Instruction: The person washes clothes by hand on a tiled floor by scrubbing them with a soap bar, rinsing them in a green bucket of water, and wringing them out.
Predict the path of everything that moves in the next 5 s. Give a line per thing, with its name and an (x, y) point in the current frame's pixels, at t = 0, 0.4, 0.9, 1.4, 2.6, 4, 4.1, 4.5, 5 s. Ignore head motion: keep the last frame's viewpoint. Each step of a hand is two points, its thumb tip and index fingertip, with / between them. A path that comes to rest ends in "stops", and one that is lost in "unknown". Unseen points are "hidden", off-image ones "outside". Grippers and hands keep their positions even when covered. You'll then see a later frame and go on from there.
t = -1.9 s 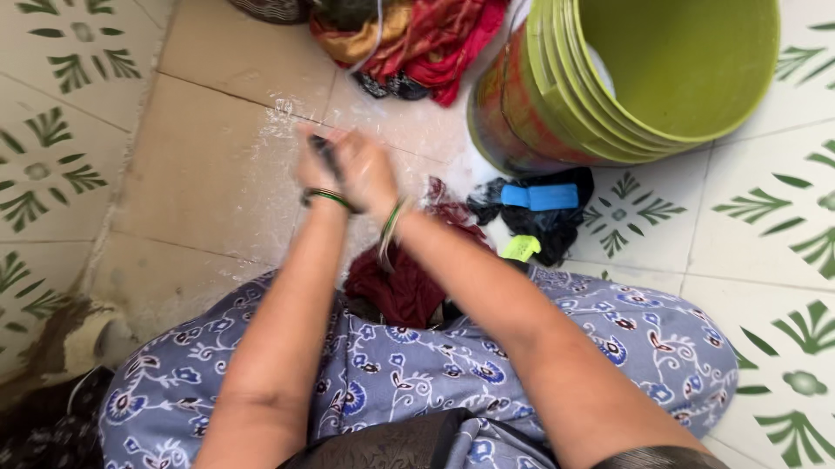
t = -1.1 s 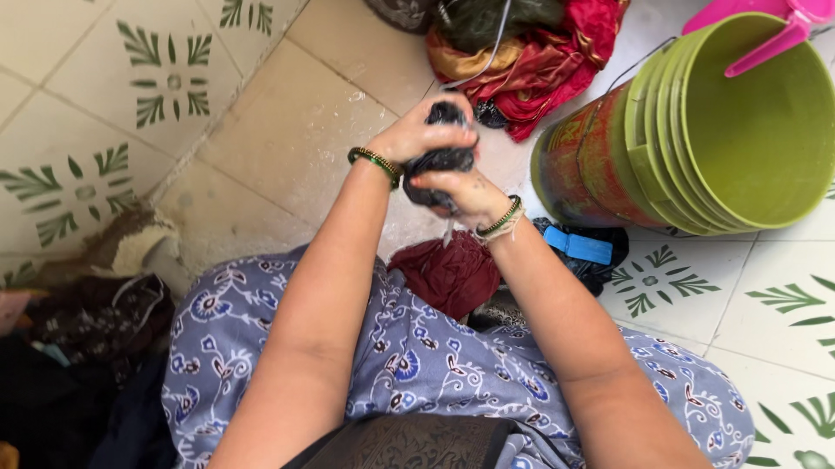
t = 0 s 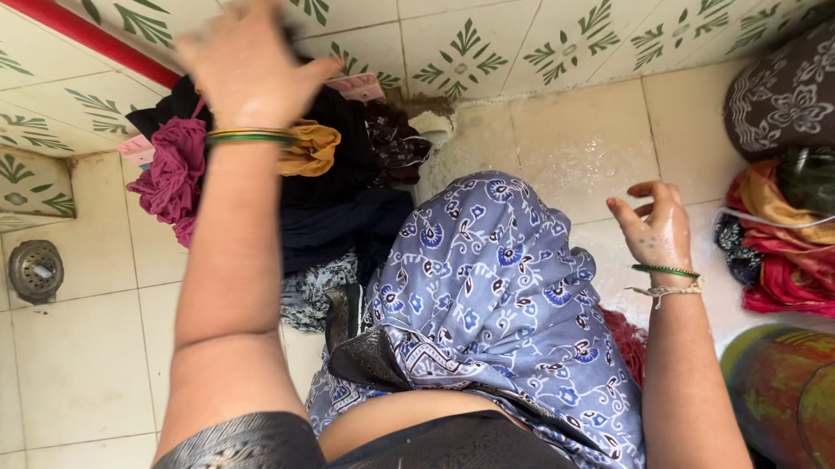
small black cloth: (290, 46) (385, 107) (480, 168) stops
olive green garment: (809, 180) (809, 180) outside (834, 169) (669, 219) outside outside (640, 250) (628, 256)
blue soap bar: hidden hidden hidden hidden hidden hidden hidden (704, 272) (604, 261)
left hand: (333, 63)/(275, 16) (626, 90)/(597, 14) (757, 256)/(747, 213) (745, 201)/(773, 152) (710, 190)/(741, 171) outside outside (552, 219)/(551, 172) (535, 230)/(553, 169)
right hand: (610, 202)/(633, 194) (655, 233)/(672, 236) (774, 224)/(795, 209) (737, 195)/(748, 197) (716, 202)/(735, 186) (694, 407)/(702, 393) (702, 390)/(712, 379) (692, 267)/(700, 264) (690, 273)/(700, 267)

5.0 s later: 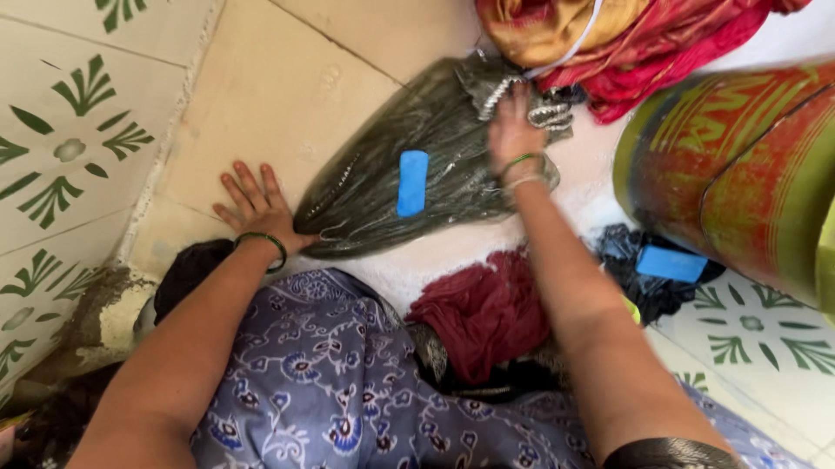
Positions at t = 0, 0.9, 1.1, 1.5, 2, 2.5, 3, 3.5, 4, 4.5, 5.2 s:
olive green garment: (424, 163) (429, 153) (449, 142) (443, 154) (437, 162) (429, 159) (423, 155) (422, 149) (424, 154) (435, 163) (450, 211)
blue soap bar: (412, 182) (531, 127) (307, 185) (368, 171) (597, 79) (628, 34) stops
left hand: (319, 239)/(259, 160) (332, 228)/(263, 154) (330, 229)/(266, 153) (332, 231)/(267, 155) (329, 231)/(267, 156) (332, 232)/(273, 155) (329, 235)/(272, 155) (329, 229)/(268, 157) (328, 230)/(269, 159) (328, 236)/(272, 160) (456, 272)/(459, 161)
right hand: (497, 108)/(501, 90) (493, 161)/(507, 117) (348, 199)/(332, 169) (422, 158)/(423, 136) (575, 106)/(574, 73) (475, 161)/(475, 152) (444, 124)/(446, 108) (420, 196)/(428, 165) (424, 163)/(431, 169) (405, 136)/(401, 133) (491, 264)/(480, 229)

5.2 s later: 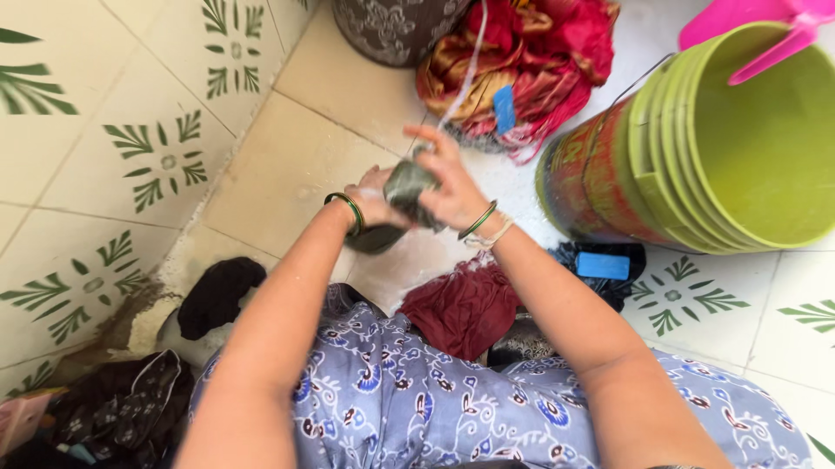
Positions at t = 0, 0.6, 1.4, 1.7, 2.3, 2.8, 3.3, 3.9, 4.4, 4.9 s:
small black cloth: (219, 294) (219, 294) (219, 294) (219, 294) (219, 294) (219, 294) (219, 294) (219, 294) (219, 294) (192, 293)
olive green garment: (402, 198) (369, 180) (348, 138) (398, 168) (400, 167) (405, 177) (390, 227) (379, 186) outside outside
left hand: (409, 234)/(405, 170) (395, 155)/(404, 156) (313, 128)/(327, 124) (338, 195)/(315, 199) (393, 138)/(393, 141) (412, 159)/(402, 149) (403, 223)/(392, 195) (371, 163)/(368, 169) outside (195, 320)/(171, 306)
right hand: (421, 192)/(409, 166) (390, 197)/(390, 177) (540, 163)/(550, 158) (531, 169)/(552, 161) (403, 146)/(406, 143) (413, 146)/(423, 140) (390, 253)/(390, 222) (360, 186)/(374, 149) (228, 262)/(219, 243) (276, 242)/(269, 224)

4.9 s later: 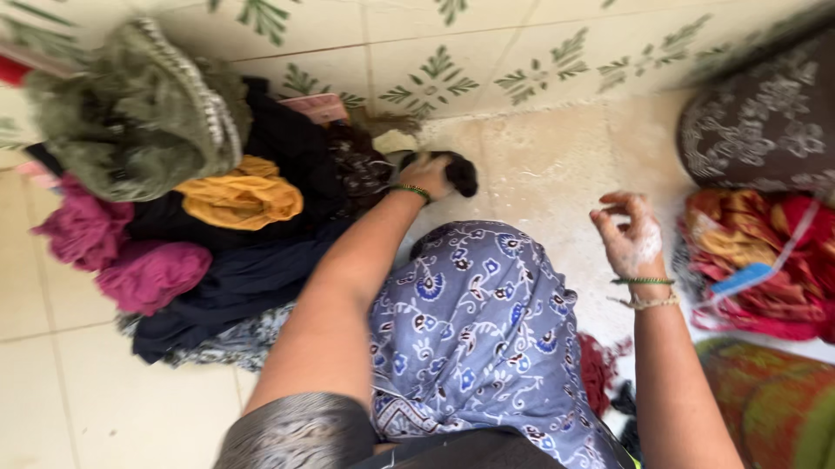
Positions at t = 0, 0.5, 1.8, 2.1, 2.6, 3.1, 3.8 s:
small black cloth: (453, 172) (437, 139) hidden hidden hidden hidden hidden
blue scrub brush: hidden hidden outside outside (772, 415) (771, 348) hidden
black leggings: outside outside outside outside (730, 345) (681, 322) (709, 370)
left hand: (453, 189)/(451, 166) (401, 140)/(392, 128) (631, 452)/(631, 427) (641, 459)/(647, 432) (719, 331)/(730, 292) (721, 293)/(730, 282) (758, 370)/(750, 360)
right hand: (592, 216)/(601, 203) (598, 231)/(607, 218) outside outside (776, 400)/(804, 405) (754, 353)/(754, 355) outside

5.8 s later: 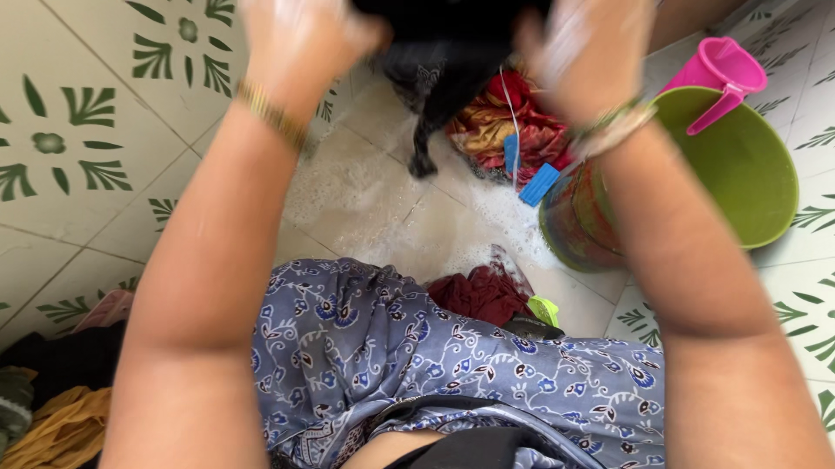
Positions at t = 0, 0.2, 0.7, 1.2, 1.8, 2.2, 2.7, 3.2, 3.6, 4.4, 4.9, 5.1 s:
blue soap bar: (511, 154) (511, 154) (511, 154) (511, 154) (511, 154) (511, 154) (511, 154) (511, 154) (511, 154) (353, 168) (340, 174) (355, 188)
black leggings: (444, 52) (388, 163) (379, 197) (379, 197) (379, 197) (379, 197) (379, 197) (386, 214) (372, 213) (335, 220) (338, 225) (343, 231)
pink plastic mug: (718, 76) (718, 76) (717, 61) (770, 94) (635, 214) (709, 145) (683, 122) (682, 202) (592, 188) stops
green plastic bucket: (691, 182) (691, 182) (691, 182) (723, 148) (707, 160) (541, 178) stops
left hand: (362, 35)/(334, 21) (357, 174)/(310, 125) (606, 163)/(604, 109) (648, 168)/(659, 128) (645, 169)/(655, 130) (594, 163)/(599, 144) (496, 152)/(497, 144) (356, 211)/(354, 194) (350, 284)/(356, 249) (302, 246)/(292, 231) (291, 251)/(283, 247) (281, 256)/(272, 251)
right hand: (532, 29)/(564, 1) (445, 212)/(443, 186) (725, 68)/(752, 48) outside (587, 189)/(583, 181) (709, 156)/(727, 146) (666, 164)/(679, 163) (646, 198)/(662, 191) (481, 182)/(491, 159) (356, 178)/(360, 165) (333, 182)/(334, 172) (324, 199)/(313, 184)

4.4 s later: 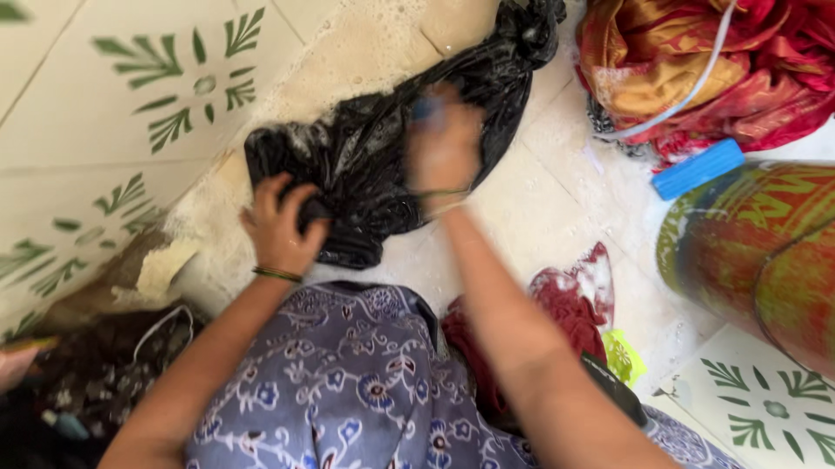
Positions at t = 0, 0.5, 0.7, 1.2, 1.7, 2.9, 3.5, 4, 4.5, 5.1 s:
blue soap bar: (425, 109) (399, 108) (419, 135) (465, 197) (505, 252) hidden (575, 64) (573, 98) (679, 94) (679, 94)
black leggings: (378, 163) (381, 168) (386, 179) (383, 169) (383, 192) (397, 174) (391, 177) (389, 177) (351, 182) (402, 175)
left hand: (328, 226)/(314, 200) (312, 226)/(300, 218) (297, 230)/(285, 222) (294, 228)/(281, 220) (310, 189)/(281, 161) (344, 254)/(301, 181) (344, 254)/(303, 178) (345, 256)/(304, 184) (329, 257)/(273, 188) (319, 265)/(261, 195)
right hand: (426, 132)/(438, 107) (386, 127)/(391, 103) (368, 157)/(353, 129) (368, 153)/(373, 134) (467, 240)/(460, 217) (486, 125)/(487, 106) (544, 88)/(559, 65) (558, 119)/(557, 83) (388, 176)/(400, 146) (341, 230)/(346, 181)

